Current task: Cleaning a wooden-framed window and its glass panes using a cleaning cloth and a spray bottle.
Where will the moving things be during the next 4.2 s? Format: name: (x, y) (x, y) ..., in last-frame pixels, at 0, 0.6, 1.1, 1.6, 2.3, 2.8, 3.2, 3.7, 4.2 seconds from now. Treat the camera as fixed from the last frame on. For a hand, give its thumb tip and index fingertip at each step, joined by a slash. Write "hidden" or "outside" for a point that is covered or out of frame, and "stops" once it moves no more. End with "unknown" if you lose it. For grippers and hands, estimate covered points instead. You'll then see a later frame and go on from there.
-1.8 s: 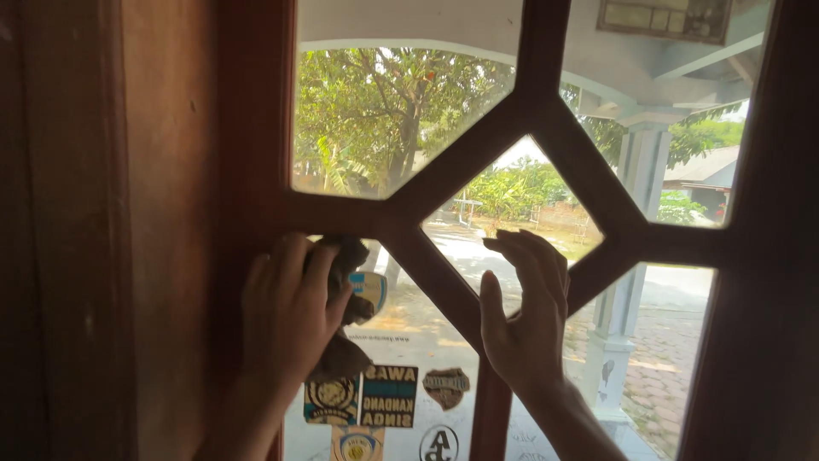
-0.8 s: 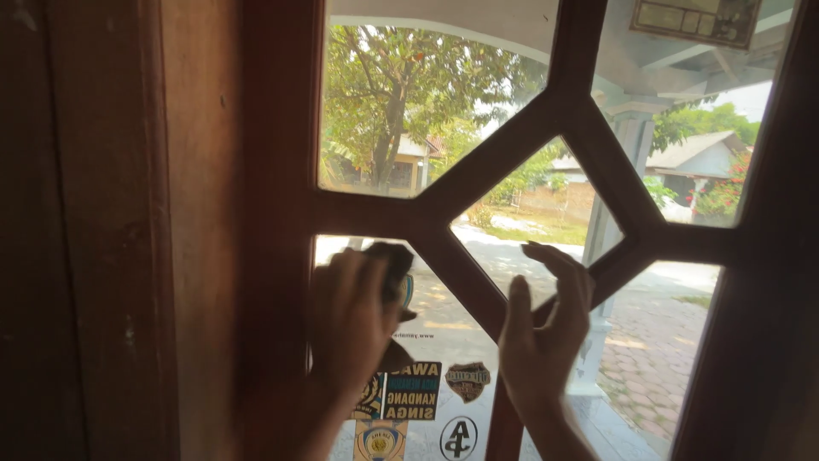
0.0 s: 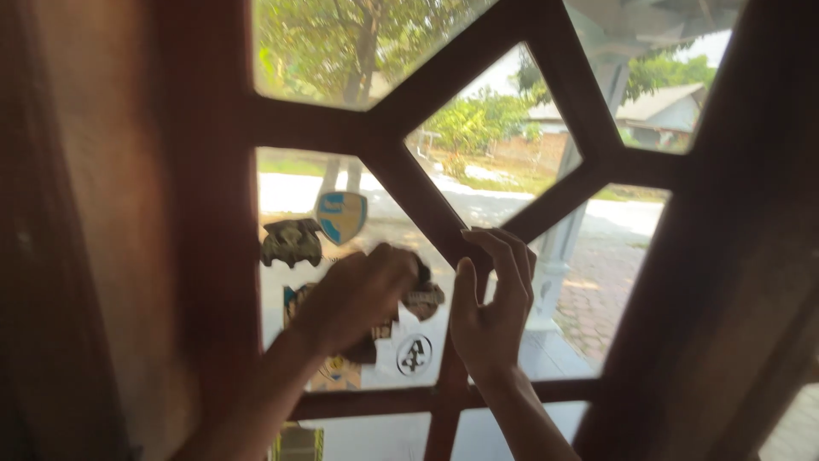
dark brown cleaning cloth: (381, 301) (428, 319) (402, 357) (416, 374) (354, 337) (310, 352) (293, 437) outside outside
left hand: (389, 293)/(400, 277) (432, 303)/(434, 287) (411, 359)/(413, 355) (421, 380)/(429, 370) (353, 335)/(364, 310) (303, 360)/(299, 329) (290, 395)/(262, 380) outside outside
right hand: (465, 262)/(468, 234) (496, 325)/(496, 299) (496, 337)/(496, 311) (496, 348)/(494, 321) (492, 357)/(492, 330) (420, 387)/(417, 354) (385, 424)/(383, 392) outside outside/(370, 437)

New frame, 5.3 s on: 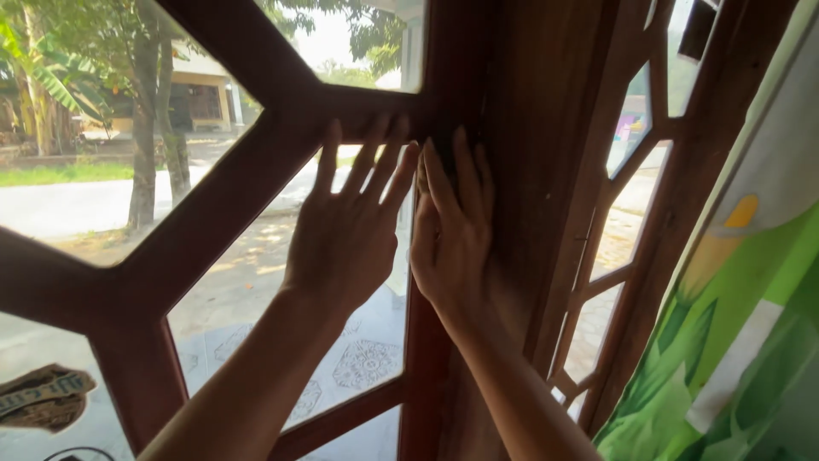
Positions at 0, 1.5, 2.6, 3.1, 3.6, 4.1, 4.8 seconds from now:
dark brown cleaning cloth: (442, 160) (424, 165) (420, 347) (427, 388) (391, 423) outside outside
left hand: (373, 216)/(411, 143) (361, 191)/(383, 113) (373, 343)/(389, 326) (358, 383)/(367, 364) (283, 445)/(292, 421) outside/(179, 458) outside
right hand: (424, 188)/(426, 146) (416, 208)/(398, 173) (420, 362)/(411, 340) (419, 391)/(422, 365) (387, 424)/(393, 399) (303, 458)/(310, 430) outside

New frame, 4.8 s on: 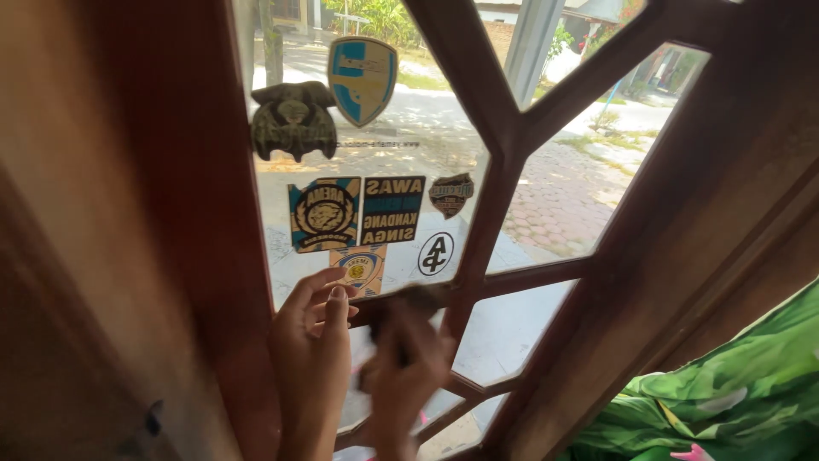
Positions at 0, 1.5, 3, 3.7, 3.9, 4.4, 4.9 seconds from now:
dark brown cleaning cloth: (404, 320) (323, 327) (518, 208) (498, 282) (504, 275) (471, 297) (380, 309)
left hand: (341, 290)/(346, 275) (293, 306)/(302, 294) (476, 249)/(475, 236) (468, 252)/(471, 243) (463, 250)/(468, 240) (402, 260)/(405, 245) (354, 273)/(351, 257)
right hand: (392, 323)/(399, 305) (292, 359)/(312, 329) (501, 241)/(496, 229) (488, 296)/(489, 281) (503, 274)/(501, 263) (474, 324)/(465, 315) (333, 351)/(344, 317)

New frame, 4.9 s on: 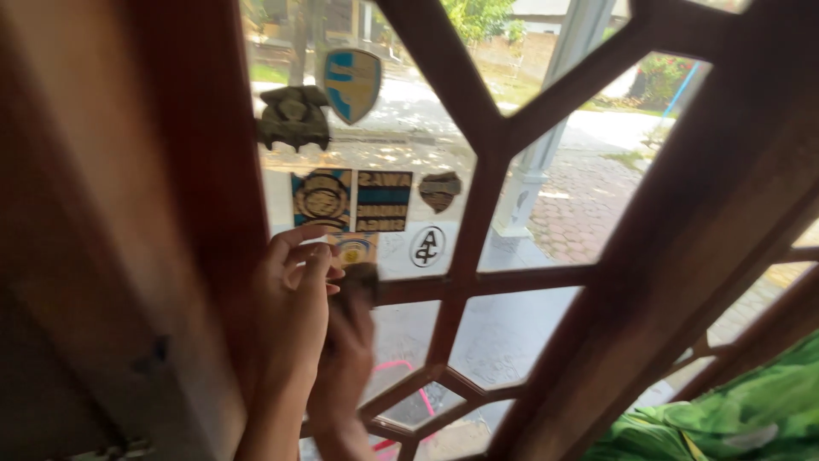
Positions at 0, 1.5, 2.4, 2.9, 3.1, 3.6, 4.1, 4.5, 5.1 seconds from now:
dark brown cleaning cloth: (357, 289) (214, 215) (273, 296) (406, 302) (504, 270) (543, 255) (611, 256) (550, 276) (572, 284)
left hand: (328, 251)/(328, 237) (185, 322)/(204, 290) (146, 396)/(168, 362) (329, 295)/(355, 294) (384, 286)/(410, 289) (468, 255)/(491, 264) (468, 250)/(491, 261) (475, 248)/(500, 254) (465, 247)/(492, 258)
right hand: (309, 324)/(321, 293) (272, 260)/(223, 231) (280, 344)/(258, 342) (425, 347)/(410, 339) (496, 302)/(490, 294) (550, 286)/(538, 272) (595, 282)/(600, 263) (541, 283)/(553, 263) (551, 292)/(564, 276)

